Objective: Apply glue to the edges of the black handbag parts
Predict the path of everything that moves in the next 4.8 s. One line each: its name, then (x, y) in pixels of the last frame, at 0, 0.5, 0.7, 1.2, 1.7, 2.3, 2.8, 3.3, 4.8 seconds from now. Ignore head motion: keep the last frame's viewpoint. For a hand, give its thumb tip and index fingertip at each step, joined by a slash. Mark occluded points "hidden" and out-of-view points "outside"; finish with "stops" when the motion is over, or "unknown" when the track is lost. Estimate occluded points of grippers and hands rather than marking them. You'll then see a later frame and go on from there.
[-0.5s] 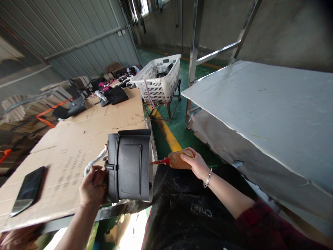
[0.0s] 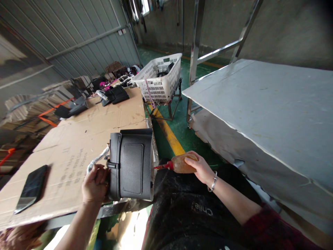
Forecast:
black leather handbag: (131, 165) (131, 166) (132, 165) (132, 166) (133, 166) (133, 166) (132, 165) (132, 166) (111, 153)
glue bottle with red nozzle: (182, 164) (182, 177) (182, 173) (184, 185) (185, 186) (186, 181) (185, 185) (185, 181) (189, 161)
left hand: (99, 164)/(101, 171) (99, 164)/(102, 169) (100, 164)/(102, 170) (100, 163)/(101, 172) (100, 163)/(98, 176) (101, 163)/(102, 170) (101, 164)/(102, 171) (102, 162)/(107, 158) (91, 178)/(89, 176)
right hand: (184, 159)/(186, 158) (184, 170)/(184, 170) (184, 168)/(185, 168) (185, 180)/(186, 176) (186, 182)/(187, 177) (187, 180)/(189, 174) (187, 182)/(188, 176) (186, 178)/(188, 173) (194, 158)/(194, 155)

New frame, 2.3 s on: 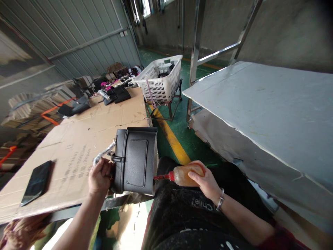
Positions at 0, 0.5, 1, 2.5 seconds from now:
black leather handbag: (135, 161) (134, 161) (134, 161) (115, 148)
glue bottle with red nozzle: (186, 175) (185, 179) (185, 175) (189, 157)
left hand: (105, 157)/(106, 164) (105, 158)/(105, 165) (107, 156)/(110, 153) (97, 170)/(94, 169)
right hand: (187, 174)/(189, 169) (186, 176)/(187, 171) (186, 172)/(188, 168) (193, 153)/(193, 151)

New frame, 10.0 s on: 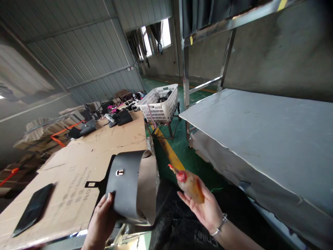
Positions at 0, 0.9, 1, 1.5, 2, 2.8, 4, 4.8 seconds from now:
glue bottle with red nozzle: (189, 185) (180, 171) (181, 174) (182, 168) (180, 172) (184, 183) (186, 193) (187, 198)
left hand: (115, 196)/(115, 193) (114, 195)/(114, 197) (115, 195)/(114, 199) (114, 197)/(112, 201) (115, 197)/(111, 204) (115, 197)/(111, 203) (116, 197)/(115, 201) (118, 190)/(121, 192)
right hand: (197, 180)/(188, 177) (181, 167)/(185, 167) (182, 169)/(185, 169) (183, 164)/(187, 164) (182, 167)/(185, 168) (186, 179)/(188, 179) (187, 189)/(189, 187) (189, 192)/(190, 190)

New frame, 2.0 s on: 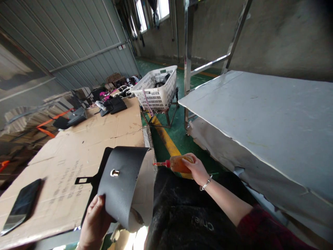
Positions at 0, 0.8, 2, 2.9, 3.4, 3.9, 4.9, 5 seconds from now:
glue bottle with red nozzle: (180, 164) (184, 176) (185, 186) (187, 191) (191, 186) (193, 180) (182, 171) (184, 171)
left hand: (106, 198)/(103, 203) (106, 198)/(104, 202) (107, 198)/(107, 200) (109, 190)/(114, 190) (120, 160)/(124, 155) unknown
right hand: (181, 159)/(184, 159) (186, 173)/(188, 171) (186, 183)/(189, 179) (189, 185)/(189, 182) (193, 180)/(191, 178) (197, 175)/(195, 172) (184, 167)/(186, 162) (186, 167)/(188, 163)

